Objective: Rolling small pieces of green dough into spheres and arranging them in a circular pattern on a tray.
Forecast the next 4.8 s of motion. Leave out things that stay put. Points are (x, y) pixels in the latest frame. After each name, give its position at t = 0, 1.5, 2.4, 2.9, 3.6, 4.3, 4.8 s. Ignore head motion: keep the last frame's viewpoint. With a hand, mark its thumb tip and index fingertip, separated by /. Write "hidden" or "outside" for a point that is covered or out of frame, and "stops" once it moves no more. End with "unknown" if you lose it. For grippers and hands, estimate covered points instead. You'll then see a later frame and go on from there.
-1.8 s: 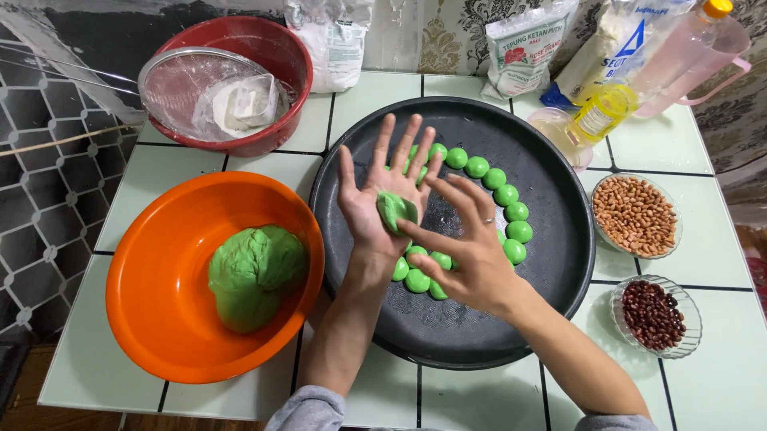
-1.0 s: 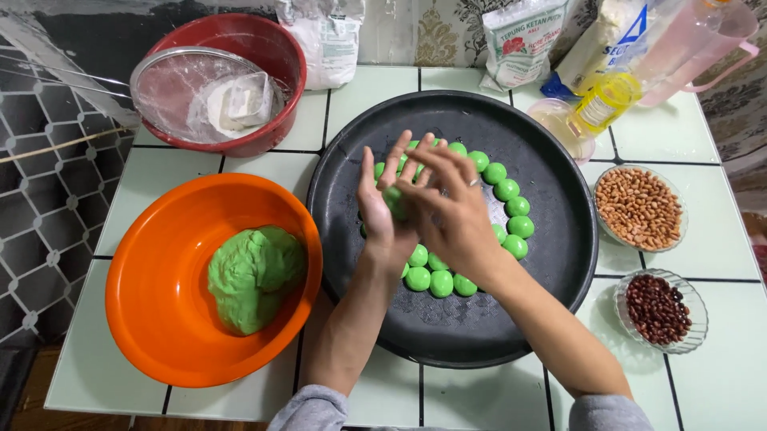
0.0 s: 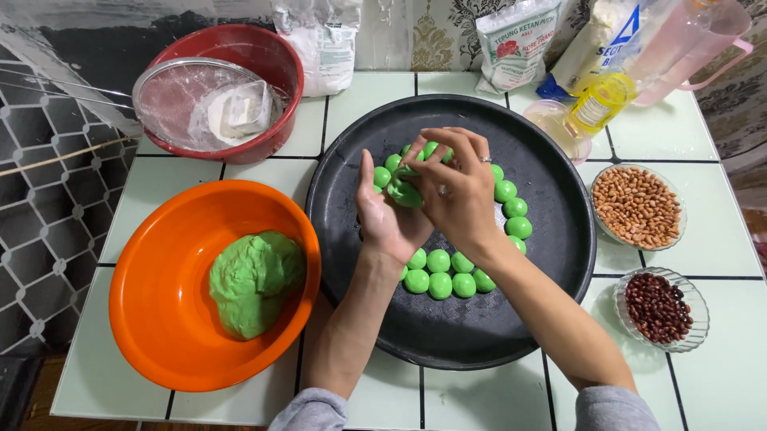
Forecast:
small piece of green dough: (405, 190) (387, 213) (375, 203) (390, 216) (389, 218) (394, 205) (381, 201)
left hand: (364, 152)/(421, 136) (341, 148)/(393, 131) (332, 151)/(380, 134) (359, 143)/(414, 128) (337, 147)/(387, 122) (359, 143)/(413, 132) (331, 150)/(381, 134)
right hand: (412, 171)/(408, 172) (383, 258)/(389, 222) (376, 248)/(373, 217) (391, 214)/(385, 197) (402, 239)/(396, 219) (395, 209)/(385, 188) (369, 250)/(384, 224)

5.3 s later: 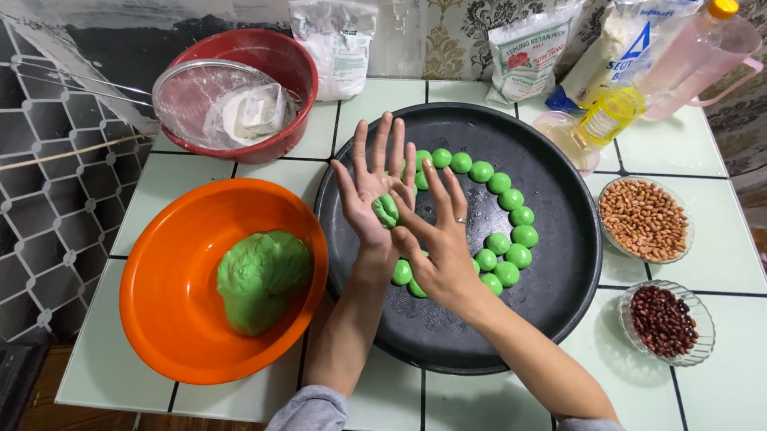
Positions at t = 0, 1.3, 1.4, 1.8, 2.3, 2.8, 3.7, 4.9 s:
small piece of green dough: (386, 211) (392, 215) (399, 218) (413, 203) (386, 217) (407, 227) (398, 214) (393, 215)
left hand: (330, 162)/(361, 121) (333, 157)/(384, 123) (343, 154)/(399, 121) (373, 156)/(423, 132) (339, 152)/(380, 136) (372, 153)/(424, 141) (353, 154)/(410, 128) (355, 157)/(402, 142)
right hand: (396, 229)/(388, 195) (409, 248)/(404, 226) (420, 226)/(418, 196) (420, 186)/(416, 181) (389, 263)/(384, 224) (421, 212)/(414, 216) (405, 211)/(406, 200) (386, 264)/(384, 210)

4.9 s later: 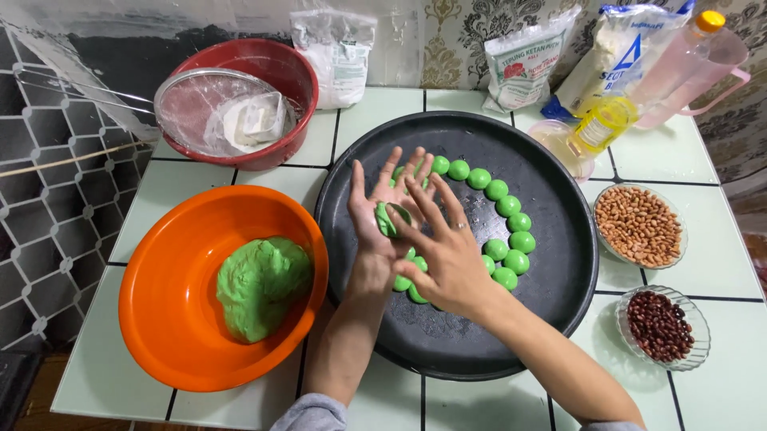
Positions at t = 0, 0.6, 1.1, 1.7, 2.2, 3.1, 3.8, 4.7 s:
small piece of green dough: (392, 219) (419, 243) (409, 226) (423, 213) (391, 224) (390, 215) (404, 214) (398, 211)
left hand: (355, 162)/(400, 148) (397, 162)/(445, 158) (362, 159)/(410, 150) (383, 163)/(431, 142) (342, 167)/(387, 150) (350, 165)/(398, 147) (375, 158)/(429, 144) (342, 164)/(386, 128)
right hand: (385, 268)/(383, 214) (428, 219)/(413, 223) (403, 265)/(403, 231) (429, 210)/(430, 197) (390, 275)/(390, 230) (393, 208)/(397, 206) (410, 209)/(397, 199) (411, 217)/(406, 182)

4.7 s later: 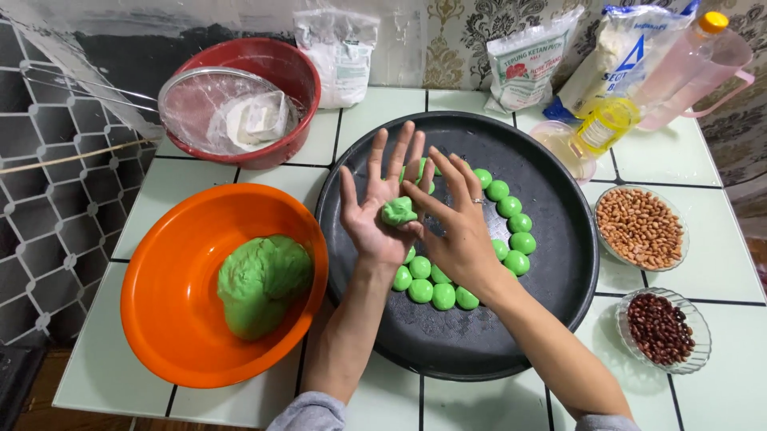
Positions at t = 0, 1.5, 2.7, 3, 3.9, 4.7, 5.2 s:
small piece of green dough: (398, 212) (386, 219) (395, 222) (406, 230) (405, 230) hidden hidden
left hand: (342, 165)/(386, 129) (344, 163)/(383, 147) (355, 158)/(395, 146) (379, 159)/(429, 150) (356, 159)/(409, 136) (409, 202)/(440, 164) (415, 219)/(455, 153)
right hand: (410, 218)/(406, 183) (396, 250)/(391, 228) (396, 248)/(403, 239) (407, 219)/(403, 212) (403, 246)/(410, 235) (434, 192)/(449, 129) (480, 207)/(498, 116)

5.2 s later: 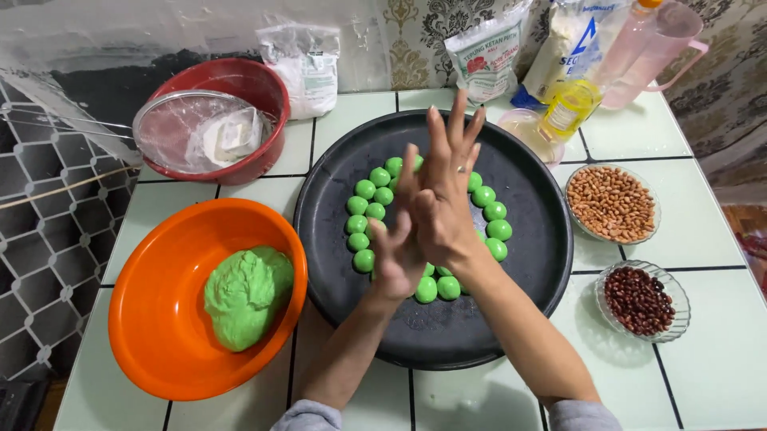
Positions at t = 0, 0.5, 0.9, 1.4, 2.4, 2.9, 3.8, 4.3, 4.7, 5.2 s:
small piece of green dough: hidden (399, 238) (395, 248) (364, 227) (376, 215) (378, 249) (371, 224) (383, 231) (431, 222) (416, 224)
left hand: (367, 216)/(406, 149) (348, 181)/(403, 139) (337, 179)/(392, 143) (300, 173)/(356, 131) (324, 167)/(383, 137) (330, 180)/(390, 145) (302, 167)/(363, 130) (326, 168)/(385, 141) (315, 159)/(354, 147) (317, 161)/(347, 149)
right hand: (423, 198)/(434, 111) (433, 173)/(437, 105) (371, 171)/(389, 114) (371, 200)/(347, 175) (377, 244)/(368, 215) (357, 180)/(371, 132) (371, 203)/(352, 180) (394, 232)/(392, 212) (418, 206)/(414, 194) (458, 183)/(458, 183)

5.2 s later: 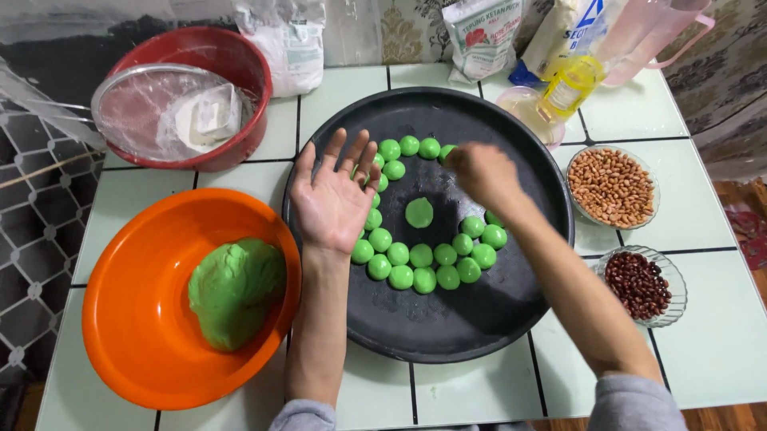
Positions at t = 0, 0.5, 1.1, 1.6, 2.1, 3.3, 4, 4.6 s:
small piece of green dough: (419, 213) (419, 213) (419, 213) (419, 213) (419, 213) (370, 209) (370, 217) (358, 217)
left hand: (306, 144)/(339, 130) (299, 149)/(337, 132) (280, 159)/(342, 120) (280, 164)/(342, 116) (273, 160)/(318, 120) (305, 156)/(369, 122) (309, 164)/(359, 116) (280, 156)/(347, 116)
right hand: (454, 164)/(454, 163) (510, 113)/(527, 111) (364, 259)/(342, 216) (357, 288)/(343, 233) (428, 195)/(415, 179) (380, 167)/(379, 121) (377, 133)/(372, 92) (350, 223)/(331, 197)

